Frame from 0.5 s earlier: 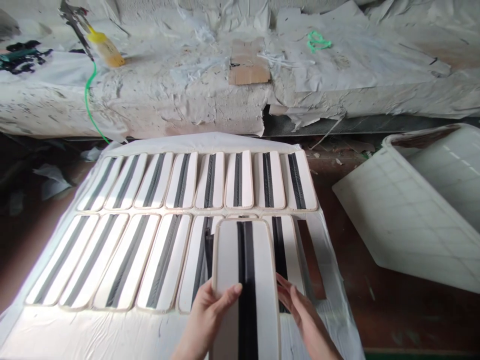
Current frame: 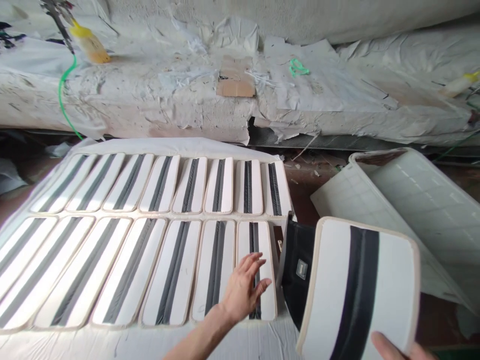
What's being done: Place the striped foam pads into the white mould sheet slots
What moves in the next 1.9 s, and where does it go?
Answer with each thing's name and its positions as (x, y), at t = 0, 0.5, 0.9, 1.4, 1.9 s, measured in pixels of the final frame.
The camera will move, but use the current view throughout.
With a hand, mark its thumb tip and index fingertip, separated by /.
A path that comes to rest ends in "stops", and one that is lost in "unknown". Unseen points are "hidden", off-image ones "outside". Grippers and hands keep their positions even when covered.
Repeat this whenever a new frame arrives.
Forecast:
white foam pad with black stripe: (253, 282) (282, 272) (300, 265) (293, 263) (289, 263)
left hand: (270, 280)/(269, 262) (270, 264)/(271, 240) (271, 262)/(273, 240) (278, 254)/(278, 235) (278, 254)/(279, 235)

